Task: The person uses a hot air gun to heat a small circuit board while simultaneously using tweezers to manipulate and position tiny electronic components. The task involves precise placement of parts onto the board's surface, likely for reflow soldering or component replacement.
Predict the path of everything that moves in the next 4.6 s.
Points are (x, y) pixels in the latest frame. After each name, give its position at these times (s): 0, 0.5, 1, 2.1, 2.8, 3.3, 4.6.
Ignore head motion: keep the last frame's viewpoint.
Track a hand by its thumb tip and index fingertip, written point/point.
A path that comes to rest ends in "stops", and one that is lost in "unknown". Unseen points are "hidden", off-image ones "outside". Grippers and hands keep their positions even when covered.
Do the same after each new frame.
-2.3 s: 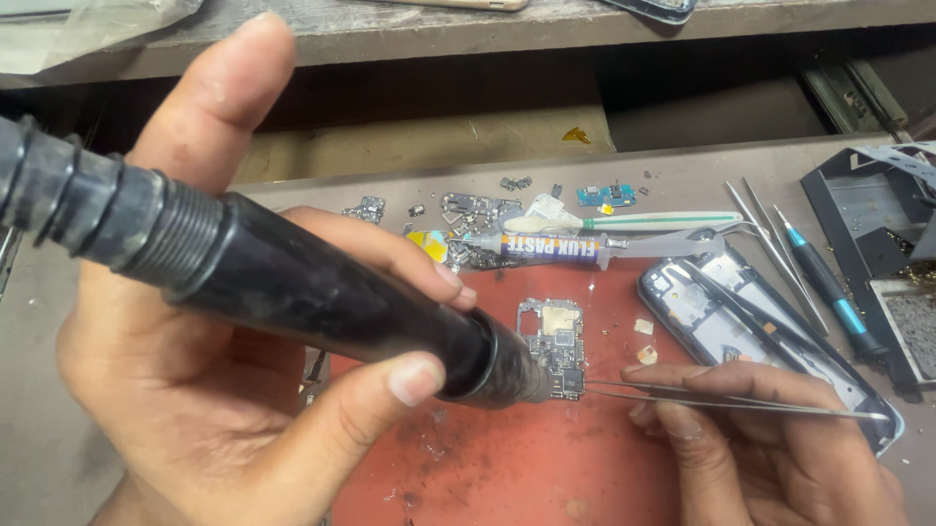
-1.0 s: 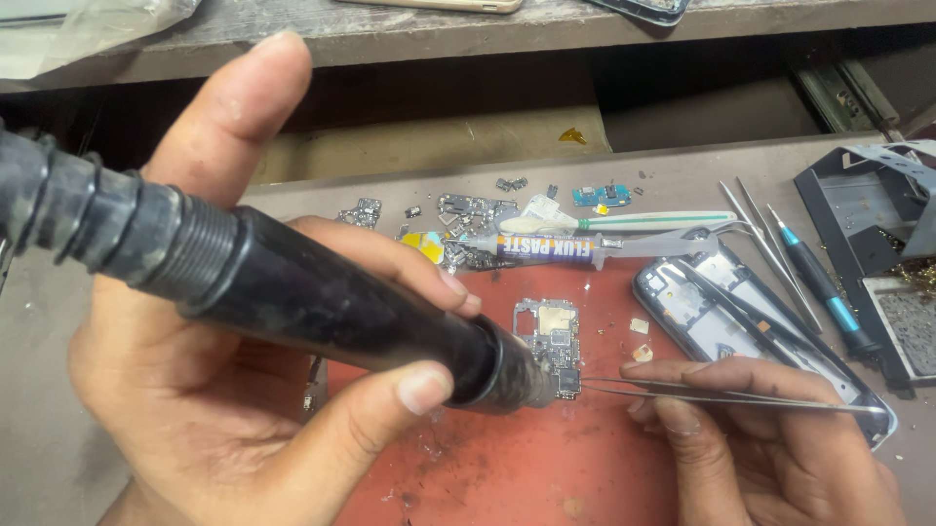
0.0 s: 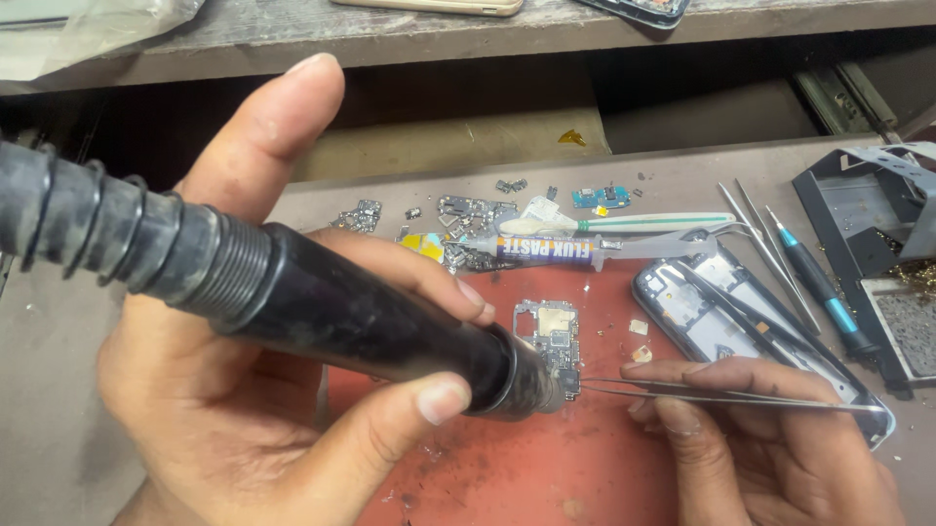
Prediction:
black hot air gun: (329, 304) (306, 293) (325, 299) (330, 300) (325, 299) (283, 278) (266, 267)
straight metal tweezers: (734, 396) (731, 397) (732, 393) (735, 394) (732, 393) (698, 402) (692, 407)
left hand: (453, 358)/(307, 133) (429, 348)/(286, 118) (446, 353)/(301, 137) (452, 351)/(310, 125) (448, 350)/(311, 132) (406, 329)/(225, 98) (396, 301)/(184, 65)
right hand: (680, 388)/(704, 367) (678, 389)/(708, 367) (685, 383)/(716, 365) (684, 384)/(717, 364) (681, 386)/(713, 367) (650, 398)/(672, 372) (648, 401)/(672, 374)

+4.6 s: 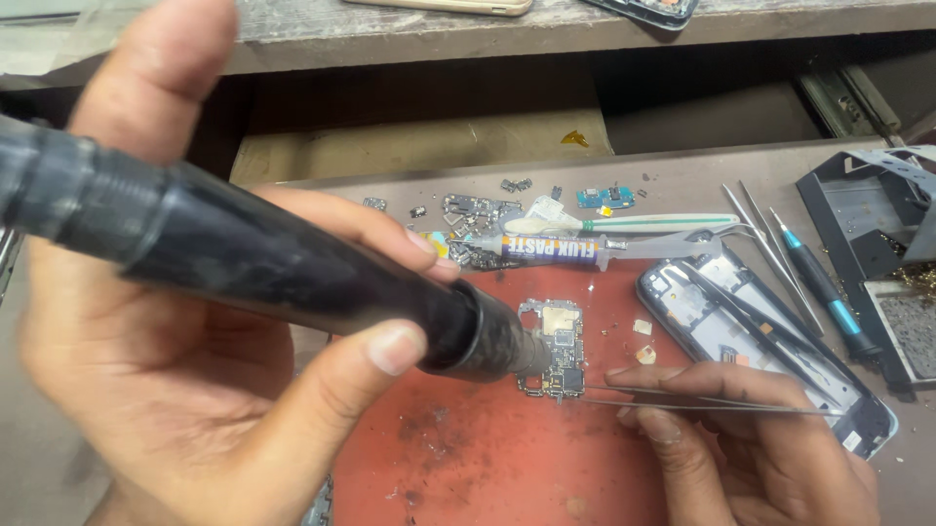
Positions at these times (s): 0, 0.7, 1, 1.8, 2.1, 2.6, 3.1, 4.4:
black hot air gun: (271, 259) (271, 253) (279, 257) (274, 256) (272, 255) (285, 267) (285, 271) (320, 292)
straight metal tweezers: (699, 406) (692, 427) (698, 433) (696, 414) (694, 414) (716, 397) (708, 396) (726, 390)
left hand: (401, 294)/(190, 56) (396, 287)/(174, 45) (404, 289)/(186, 51) (394, 289)/(182, 52) (394, 290)/(185, 55) (413, 314)/(219, 56) (416, 319)/(215, 53) (449, 343)/(311, 112)
right hand: (654, 400)/(678, 372) (655, 424)/(670, 398) (652, 427)/(671, 407) (653, 408)/(665, 383) (654, 409)/(667, 384) (671, 400)/(693, 370) (661, 391)/(685, 342) (675, 390)/(715, 343)

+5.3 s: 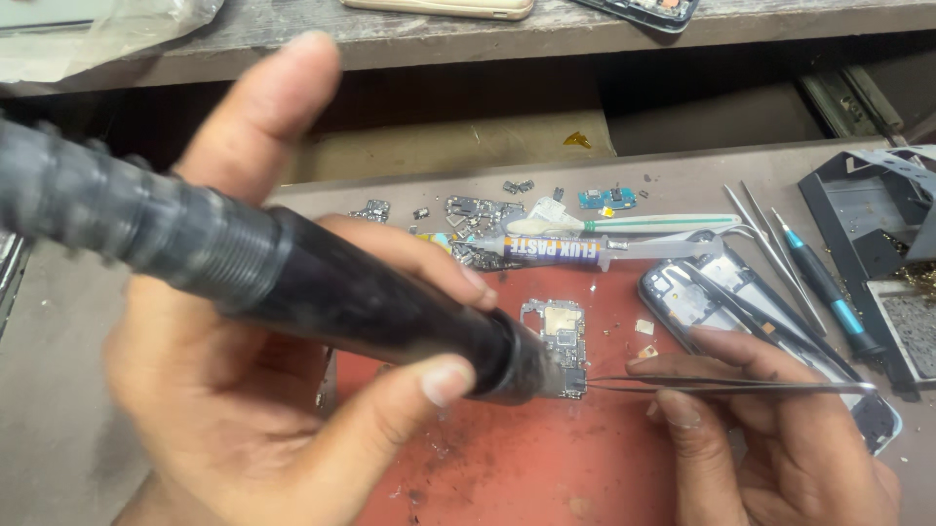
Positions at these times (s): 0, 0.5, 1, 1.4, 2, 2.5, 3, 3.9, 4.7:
black hot air gun: (329, 291) (347, 297) (332, 278) (336, 285) (323, 275) (343, 281) (342, 299) (355, 295) (348, 284)
straight metal tweezers: (728, 386) (722, 379) (724, 376) (721, 372) (710, 363) (700, 355) (697, 360) (710, 355) (700, 374)
left hand: (457, 344)/(311, 108) (465, 346)/(325, 105) (461, 323)/(311, 92) (461, 336)/(309, 95) (443, 322)/(279, 70) (440, 321)/(276, 89) (431, 347)/(371, 230) (445, 346)/(407, 283) (432, 313)/(419, 254)
right hand: (676, 388)/(719, 336) (670, 384)/(709, 325) (669, 379)/(711, 326) (665, 376)/(706, 320) (661, 371)/(696, 311) (652, 363)/(688, 301) (647, 366)/(681, 308) (657, 368)/(696, 311) (646, 385)/(674, 319)

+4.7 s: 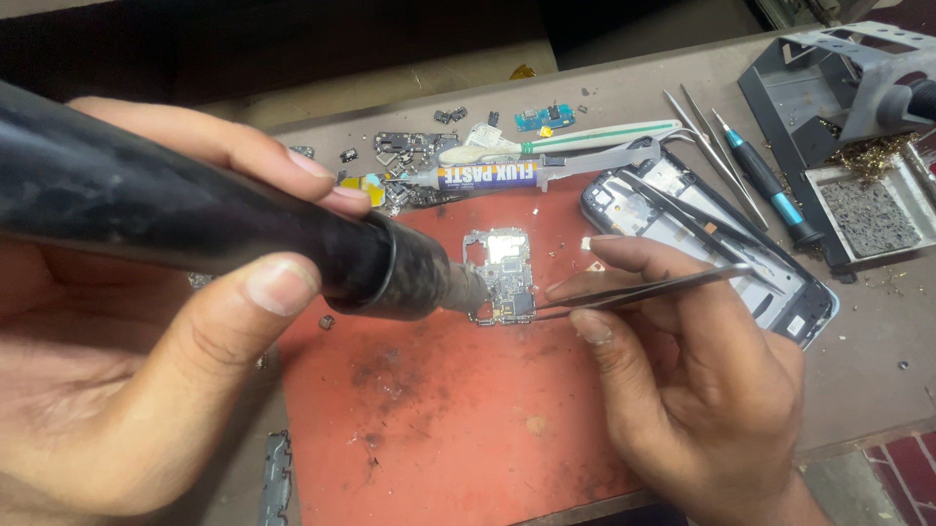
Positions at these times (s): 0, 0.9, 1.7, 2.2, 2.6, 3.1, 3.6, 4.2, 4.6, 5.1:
straight metal tweezers: (641, 292) (635, 297) (638, 304) (636, 305) (634, 305) (634, 305) (637, 306) (628, 310) stops
left hand: (308, 239)/(286, 172) (283, 229)/(255, 147) (294, 236)/(268, 150) (292, 233)/(268, 155) (296, 235)/(272, 157) (295, 237)/(271, 158) (292, 241)/(269, 179) (299, 239)/(270, 183) (304, 253)/(278, 188) (306, 268)/(250, 206)
right hand: (587, 312)/(611, 239) (580, 314)/(608, 241) (584, 314)/(605, 280) (581, 317)/(601, 279) (580, 318)/(599, 280) (580, 318)/(599, 280) (582, 314)/(604, 279) (578, 323)/(596, 282) stops

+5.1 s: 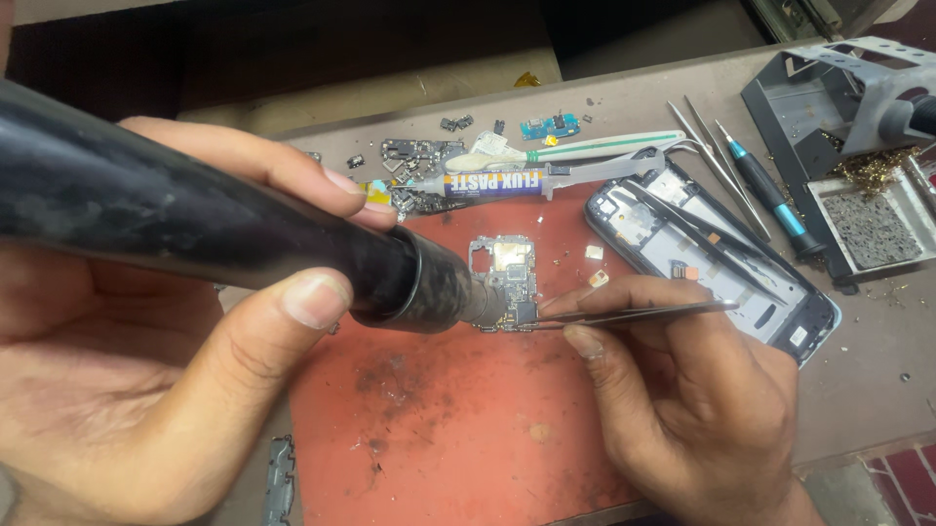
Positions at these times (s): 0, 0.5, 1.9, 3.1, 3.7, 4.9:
straight metal tweezers: (632, 316) (636, 321) (644, 313) (626, 327) (626, 334) (617, 326)
left hand: (325, 266)/(274, 205) (315, 269)/(270, 207) (337, 272)/(249, 176) (332, 269)/(268, 194) (328, 267)/(272, 204) (332, 267)/(249, 171)

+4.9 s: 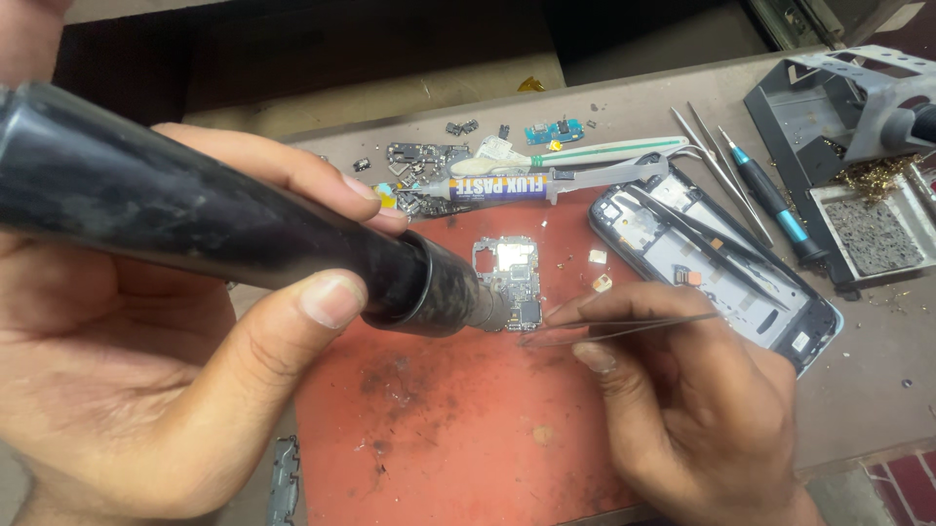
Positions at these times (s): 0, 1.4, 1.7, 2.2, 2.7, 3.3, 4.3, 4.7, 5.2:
black hot air gun: (222, 221) (194, 185) (194, 187) (204, 194) (215, 214) (243, 216) stops
straight metal tweezers: (623, 329) (652, 328) (650, 329) (657, 309) (646, 311) (662, 298) stops
left hand: (346, 269)/(267, 174) (280, 204)/(261, 138) (292, 206)/(269, 134) (326, 238)/(293, 193) (340, 262)/(242, 157) (351, 263)/(195, 92) (357, 263)/(198, 93) (359, 274)/(187, 86) (368, 262)/(142, 26)
right hand: (591, 341)/(599, 297) (616, 337)/(619, 307) (613, 338)/(616, 308) (603, 314)/(619, 278) (593, 313)/(610, 276) (600, 297)/(625, 265) (599, 303)/(622, 267) (599, 303)/(619, 264) (599, 307)/(615, 270)

